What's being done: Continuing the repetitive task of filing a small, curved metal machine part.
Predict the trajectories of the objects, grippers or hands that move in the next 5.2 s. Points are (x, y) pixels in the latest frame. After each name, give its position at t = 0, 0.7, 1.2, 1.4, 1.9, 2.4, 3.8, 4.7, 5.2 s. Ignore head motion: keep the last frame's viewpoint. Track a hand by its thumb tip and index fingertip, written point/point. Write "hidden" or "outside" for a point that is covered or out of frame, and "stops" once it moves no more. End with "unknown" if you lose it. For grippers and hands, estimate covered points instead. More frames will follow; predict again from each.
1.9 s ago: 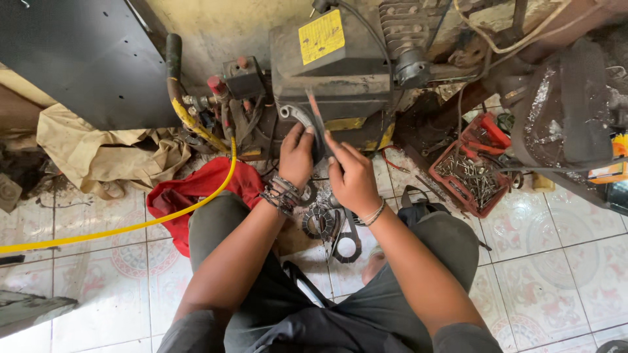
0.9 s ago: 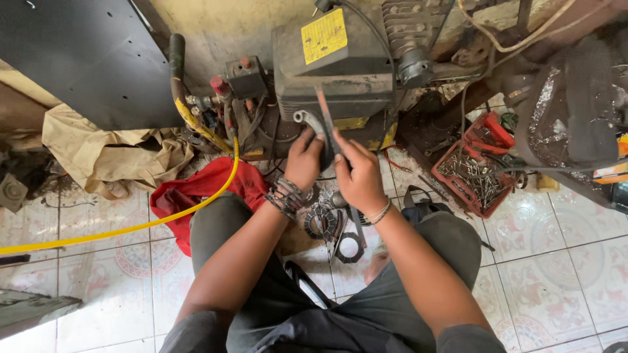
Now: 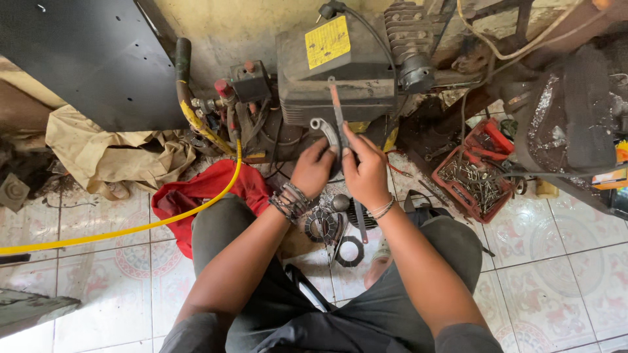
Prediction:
curved metal brake shoe: (332, 136) (329, 134) (321, 130) (332, 137) (318, 127) (327, 130) (335, 135) (330, 131) (325, 137)
hacksaw blade: (345, 141) (343, 141) (337, 145) (345, 142) (334, 146) (343, 144) (365, 166) (357, 155) (349, 150)
left hand: (342, 147)/(335, 139) (340, 143)/(341, 142) (326, 137)/(329, 138) (341, 146)/(339, 145) (325, 135)/(325, 133) (336, 141)/(332, 136) (330, 149)/(326, 154) (330, 141)/(326, 143) (319, 130)/(327, 121)
right hand: (347, 148)/(343, 122) (344, 146)/(338, 120) (341, 155)/(333, 131) (348, 146)/(343, 121) (341, 157)/(332, 134) (345, 152)/(340, 127) (357, 155)/(352, 131) (357, 157)/(349, 150) (349, 151)/(344, 137)

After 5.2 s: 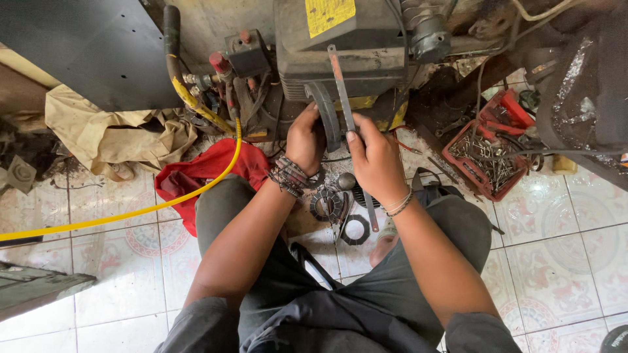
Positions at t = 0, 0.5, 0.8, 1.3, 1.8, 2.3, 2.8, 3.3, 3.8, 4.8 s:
curved metal brake shoe: (327, 115) (327, 116) (326, 114) (315, 111) (318, 112) (309, 109) (320, 114) (305, 108) (304, 106) (303, 103)
hacksaw blade: (351, 129) (342, 129) (339, 126) (330, 126) (331, 121) (323, 125) (331, 120) (322, 126) (319, 123) (319, 122)
left hand: (320, 108)/(329, 98) (324, 115)/(329, 104) (324, 110)/(332, 103) (310, 106)/(311, 99) (326, 117)/(327, 104) (296, 104)/(290, 101) (321, 106)/(317, 98) (312, 107)/(309, 96) (295, 108)/(298, 96) (309, 104)/(306, 94)
right hand: (352, 131)/(347, 115) (348, 141)/(342, 110) (348, 142)/(339, 109) (342, 154)/(332, 112) (342, 149)/(333, 107) (336, 155)/(326, 115) (340, 146)/(330, 106) (336, 156)/(325, 120) (333, 151)/(323, 117) (333, 153)/(324, 115)

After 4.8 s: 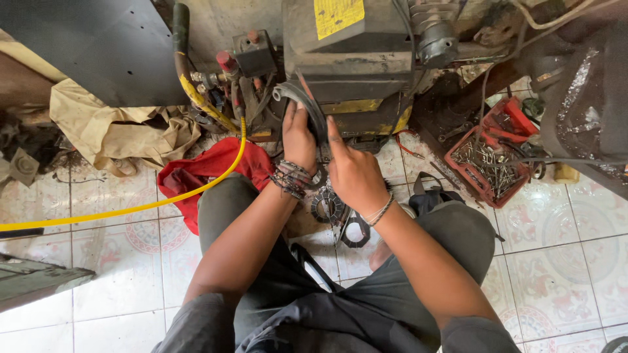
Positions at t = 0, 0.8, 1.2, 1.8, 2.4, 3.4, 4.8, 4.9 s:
curved metal brake shoe: (309, 106) (320, 111) (326, 113) (316, 106) (309, 106) (305, 107) (306, 110) (310, 107)
hacksaw blade: (325, 125) (333, 121) (337, 118) (332, 125) (326, 126) (322, 127) (322, 127) (324, 118)
left hand: (315, 107)/(313, 97) (322, 111)/(319, 98) (326, 115)/(327, 102) (313, 103)/(308, 93) (302, 105)/(297, 95) (293, 109)/(295, 95) (300, 111)/(300, 98) (312, 119)/(318, 105)
right hand: (338, 156)/(330, 118) (343, 147)/(336, 107) (346, 146)/(339, 105) (343, 154)/(335, 115) (340, 158)/(330, 119) (336, 158)/(326, 120) (335, 160)/(326, 123) (338, 151)/(327, 111)

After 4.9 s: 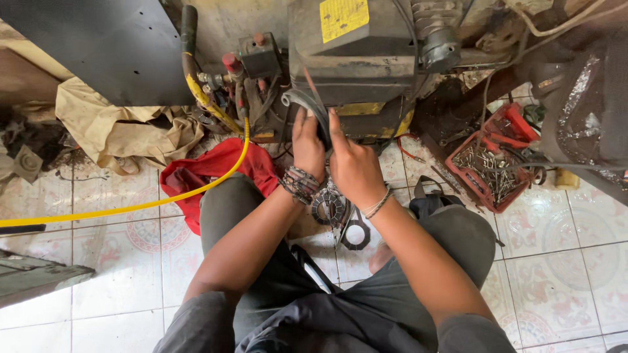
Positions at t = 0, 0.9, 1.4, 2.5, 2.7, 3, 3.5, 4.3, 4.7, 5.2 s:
curved metal brake shoe: (313, 108) (312, 110) (322, 115) (318, 111) (324, 113) (326, 113) (316, 109) (329, 116) (322, 112) (324, 110)
hacksaw blade: (327, 118) (328, 125) (334, 121) (334, 127) (339, 121) (338, 118) (332, 125) (342, 123) (337, 123) (337, 120)
left hand: (315, 120)/(321, 106) (308, 107)/(298, 97) (322, 116)/(318, 106) (318, 119)/(316, 102) (330, 114)/(327, 101) (330, 114)/(326, 102) (315, 108)/(311, 98) (333, 116)/(329, 106) (329, 114)/(324, 103) (327, 109)/(322, 101)

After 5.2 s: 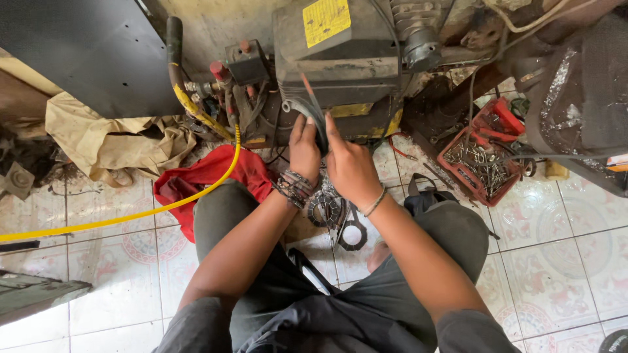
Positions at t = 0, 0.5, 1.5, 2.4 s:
curved metal brake shoe: (313, 115) (311, 114) (306, 111) (295, 112)
hacksaw blade: (325, 124) (323, 122) (370, 133) (321, 142)
left hand: (315, 113)/(311, 105) (318, 118)/(318, 106) (297, 103)/(311, 109) (288, 105)/(295, 103)
right hand: (334, 153)/(324, 114) (335, 150)/(324, 113) (370, 135)/(371, 104) (339, 166)/(319, 133)

